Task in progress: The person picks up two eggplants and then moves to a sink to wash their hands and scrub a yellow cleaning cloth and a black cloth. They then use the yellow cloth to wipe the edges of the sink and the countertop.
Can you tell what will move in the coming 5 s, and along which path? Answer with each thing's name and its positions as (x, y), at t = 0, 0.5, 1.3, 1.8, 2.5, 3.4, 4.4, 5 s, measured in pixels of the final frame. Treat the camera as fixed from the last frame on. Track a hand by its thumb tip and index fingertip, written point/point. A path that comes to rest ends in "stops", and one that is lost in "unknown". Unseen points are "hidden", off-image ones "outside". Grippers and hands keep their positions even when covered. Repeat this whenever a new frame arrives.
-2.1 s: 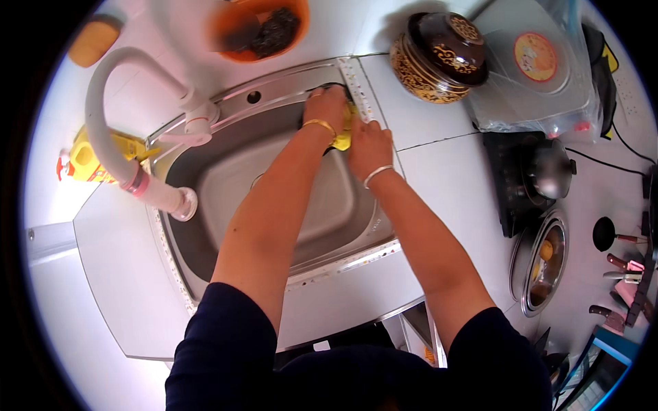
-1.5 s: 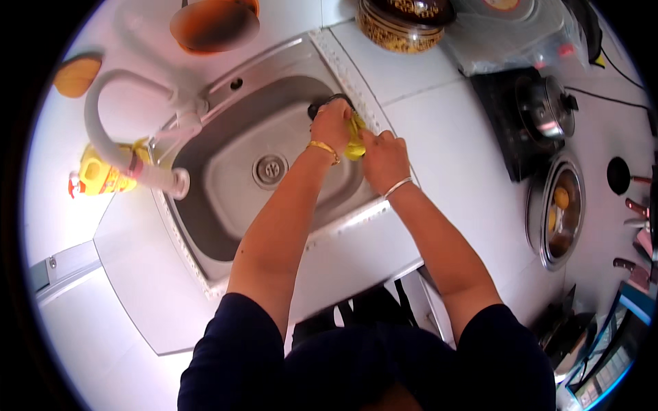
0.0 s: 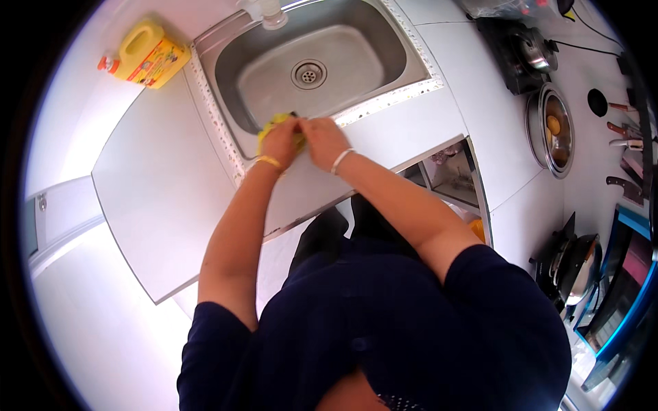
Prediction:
yellow and black cleaning cloth: (280, 129) (271, 130) (392, 34) outside outside outside (286, 11) (285, 14)
left hand: (298, 133)/(301, 126) (306, 134)/(309, 132) (387, 28)/(399, 20) (247, 31)/(247, 20) (251, 42)/(253, 35) (236, 76)/(237, 69) (244, 1)/(245, 3) (251, 5)/(256, 7)
right hand: (311, 137)/(305, 127) (323, 134)/(319, 130) (412, 29)/(383, 28) outside outside outside outside (276, 0)/outside

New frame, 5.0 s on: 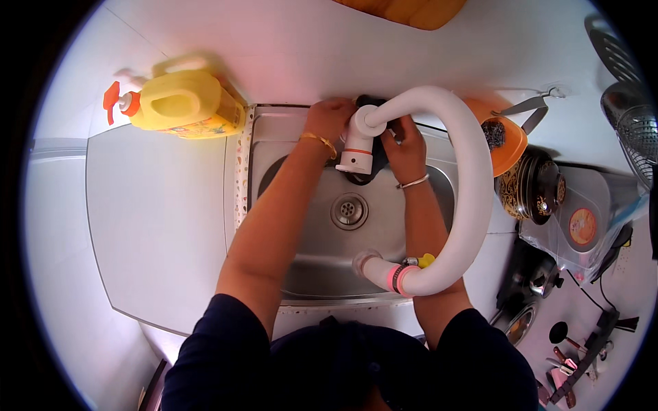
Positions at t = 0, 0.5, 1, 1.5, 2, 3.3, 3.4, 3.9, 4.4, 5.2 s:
yellow and black cleaning cloth: (374, 156) (347, 118) (327, 112) (391, 137) (313, 156) outside outside outside (386, 405) (362, 339)
left hand: (348, 105)/(350, 107) (316, 113)/(313, 103) (293, 120)/(303, 110) (319, 124)/(329, 114) (284, 204)/(292, 190) unknown
right hand: (378, 133)/(382, 114) (383, 138)/(387, 122) (394, 127)/(391, 113) (413, 137)/(405, 124) (378, 190)/(384, 176) outside outside outside (398, 346)/(398, 334) (400, 332)/(398, 327)

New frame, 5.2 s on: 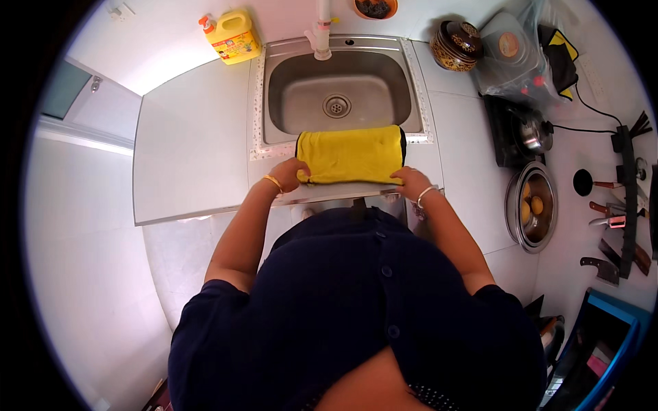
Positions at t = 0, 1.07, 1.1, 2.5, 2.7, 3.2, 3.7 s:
left hand: (295, 174)/(307, 171) (298, 170)/(301, 141) (298, 168)/(301, 140) (361, 72)/(357, 62) (280, 18)/(281, 9) unknown
right hand: (398, 180)/(394, 174) (383, 176)/(388, 157) (384, 175)/(391, 158) (361, 72)/(363, 61) (285, 17)/(285, 6) unknown

